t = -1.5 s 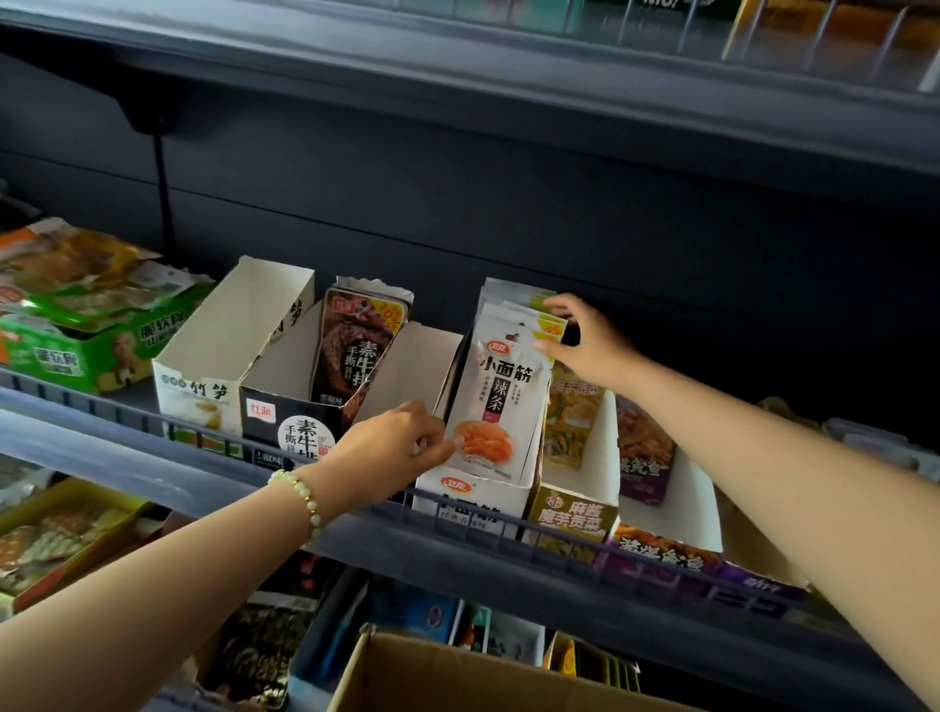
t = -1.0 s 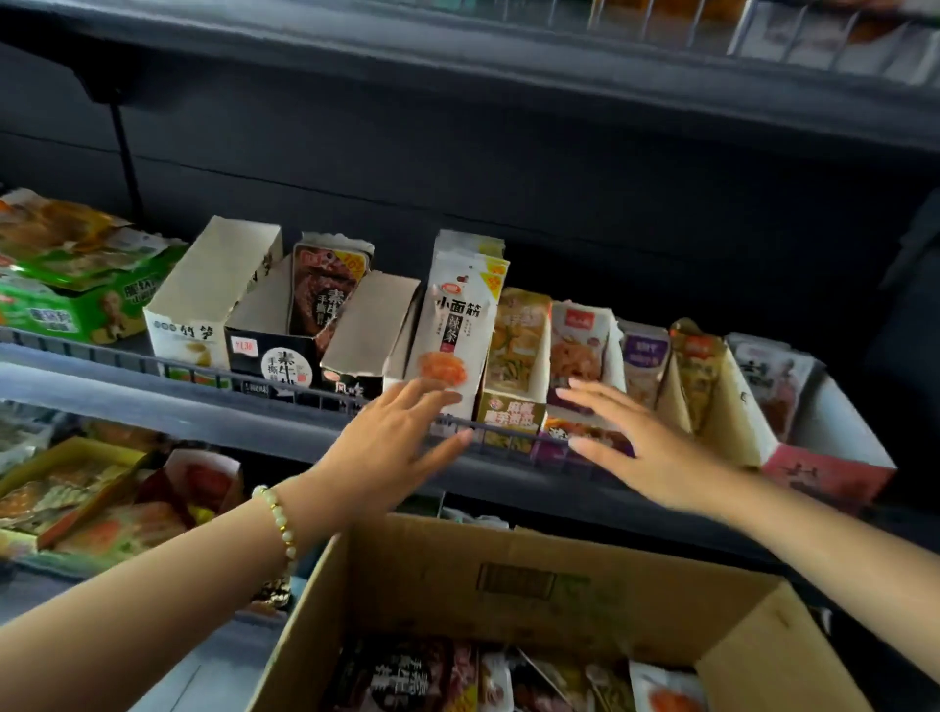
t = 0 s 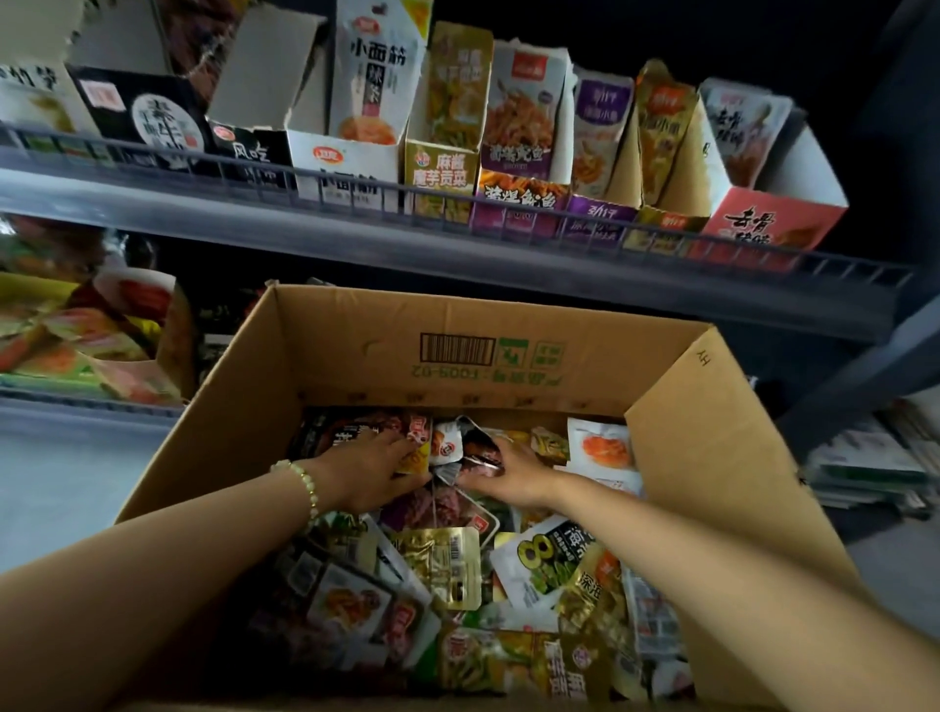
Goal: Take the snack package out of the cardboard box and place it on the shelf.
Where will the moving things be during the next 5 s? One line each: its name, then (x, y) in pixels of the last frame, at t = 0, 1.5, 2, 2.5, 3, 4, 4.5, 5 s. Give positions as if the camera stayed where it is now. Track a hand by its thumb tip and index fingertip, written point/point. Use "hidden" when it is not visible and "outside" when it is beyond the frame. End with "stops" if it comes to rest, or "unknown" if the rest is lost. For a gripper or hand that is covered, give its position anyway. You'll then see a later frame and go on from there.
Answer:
dark vegetarian steak snack packets: (458, 477) (505, 386) (522, 369) (497, 382) (481, 348) (467, 299) (263, 2) outside
white and pink snack packet: hidden (412, 339) (439, 509) stops
left hand: (428, 477)/(418, 436) (473, 354)/(481, 343) (478, 379)/(496, 392) (506, 358)/(511, 346) (471, 345)/(476, 328) (383, 247)/(440, 281) outside/(184, 65) (97, 37)/(88, 8)
right hand: (444, 473)/(483, 433) (499, 380)/(515, 346) (524, 366)/(524, 339) (512, 356)/(480, 337) (523, 379)/(531, 357) (498, 305)/(489, 295) (301, 4)/outside outside

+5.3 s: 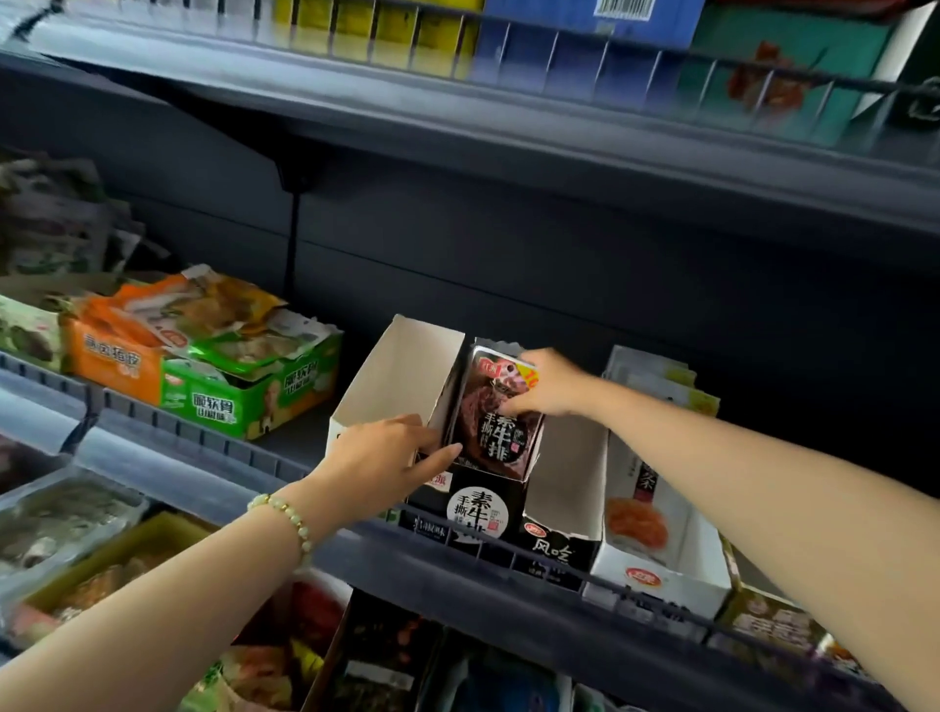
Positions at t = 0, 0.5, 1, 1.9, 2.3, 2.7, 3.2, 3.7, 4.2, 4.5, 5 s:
white and black seaweed packet: outside outside outside outside outside outside outside outside outside outside (835, 524)
gold fish snack packet: outside outside outside outside outside outside outside outside outside outside (598, 525)
left hand: (461, 443)/(428, 461) (460, 443)/(423, 467) (500, 465)/(466, 412) outside outside outside outside outside outside outside (557, 463)/(556, 470)
right hand: (499, 415)/(508, 393) (501, 404)/(508, 353) (610, 419)/(604, 361) outside outside outside outside outside outside outside (845, 468)/(816, 458)

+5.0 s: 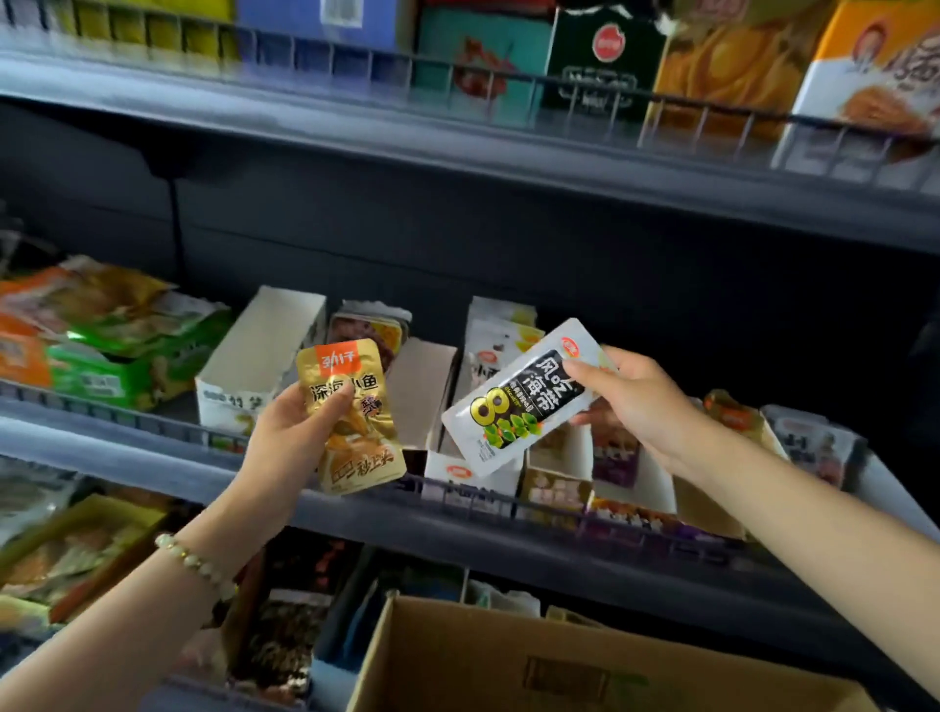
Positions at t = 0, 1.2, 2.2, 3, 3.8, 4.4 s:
white and black seaweed packet: (529, 398) (421, 371) (426, 357) stops
gold fish snack packet: (351, 415) (326, 341) (653, 396) (839, 417) (730, 452) (732, 452)
left hand: (348, 382)/(354, 388) (342, 321)/(344, 325) (648, 438)/(640, 434) (773, 496)/(761, 478) (754, 515)/(741, 509) (758, 542)/(728, 490)
right hand: (565, 362)/(553, 359) (429, 325)/(427, 326) (672, 361)/(667, 356) (863, 382)/(854, 379) (730, 413)/(721, 408) (812, 527)/(790, 470)

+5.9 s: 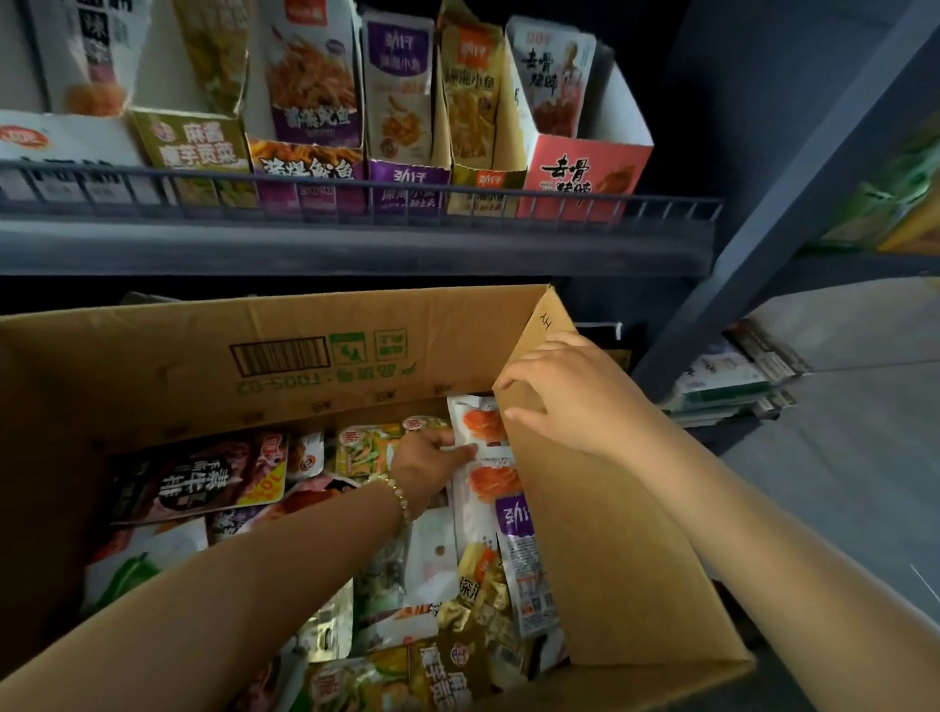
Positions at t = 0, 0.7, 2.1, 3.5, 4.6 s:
white spicy gluten strip packets: (483, 462) (332, 406) (287, 401) (291, 352) outside
left hand: (476, 445)/(468, 449) (224, 328)/(228, 344) (249, 425)/(265, 403) (274, 448)/(264, 347) outside
right hand: (495, 403)/(489, 373) (346, 349)/(344, 320) (294, 371)/(305, 350) (297, 351)/(341, 308) outside

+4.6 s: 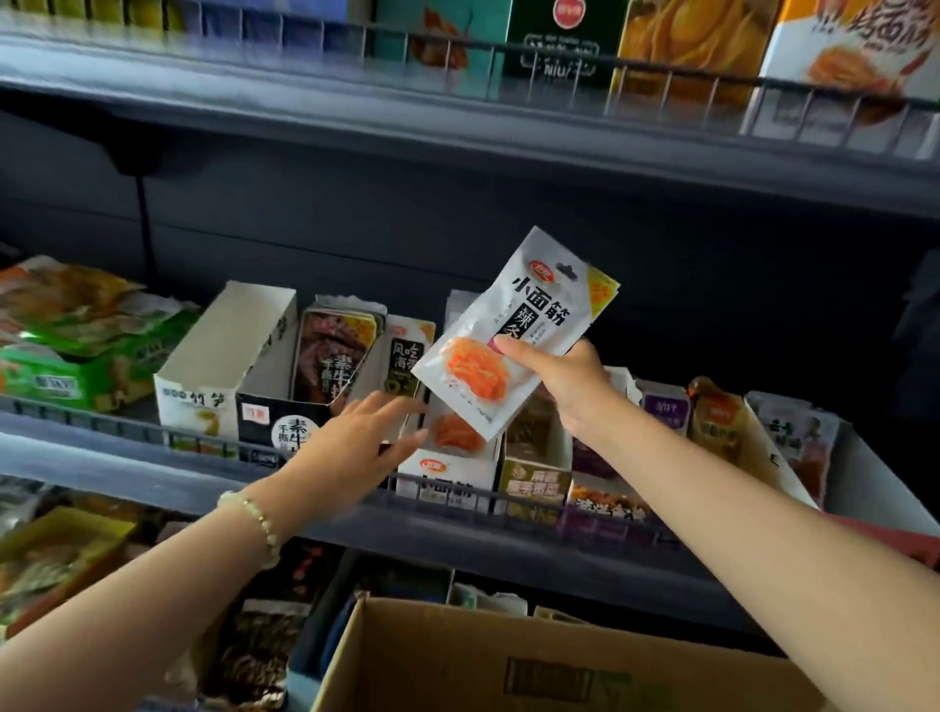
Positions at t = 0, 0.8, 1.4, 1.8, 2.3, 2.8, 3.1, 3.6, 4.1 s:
white spicy gluten strip packets: (514, 333) (468, 388) stops
left hand: (427, 432)/(425, 402) (435, 439)/(406, 452) (436, 437)/(424, 426) (546, 555)/(515, 485) outside outside outside outside outside
right hand: (493, 346)/(510, 332) (457, 421)/(469, 383) (485, 390)/(527, 320) (614, 500)/(602, 430) outside outside outside outside outside

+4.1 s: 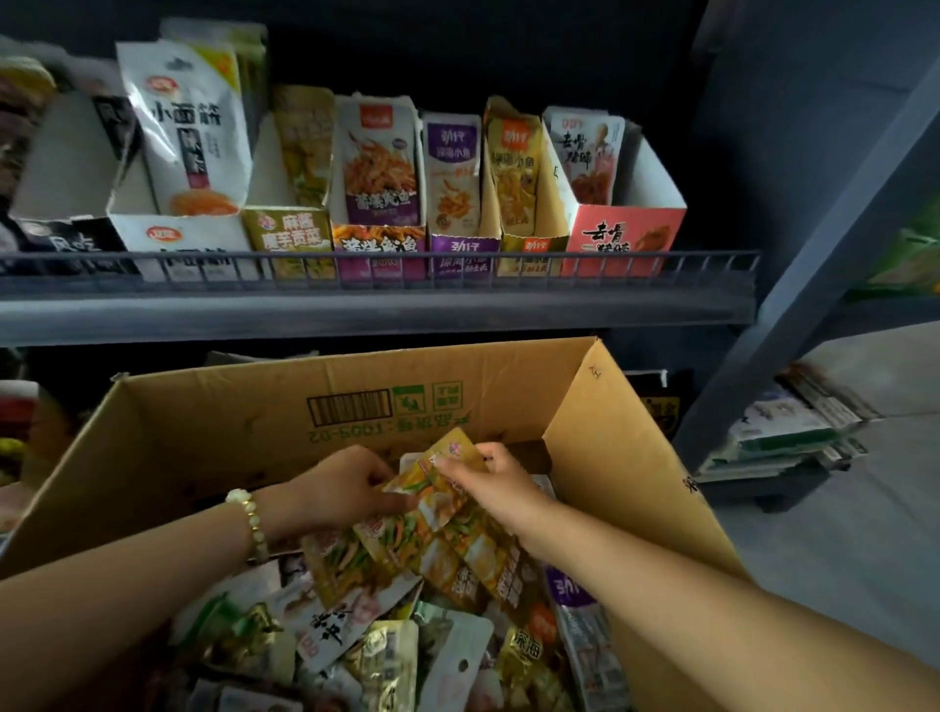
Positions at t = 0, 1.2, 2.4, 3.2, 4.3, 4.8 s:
yellow konjac snack packets: (429, 524) (272, 404) (348, 457) (340, 460) (281, 15) (277, 131)
left hand: (420, 498)/(392, 513) (283, 413)/(294, 385) (314, 408)/(347, 395) (372, 524)/(383, 469) (232, 193)/(229, 144) (277, 194)/(252, 216)
right hand: (436, 451)/(457, 449) (441, 374)/(437, 367) (425, 378)/(418, 376) (390, 382)/(385, 341) (326, 59)/outside (301, 152)/(290, 83)

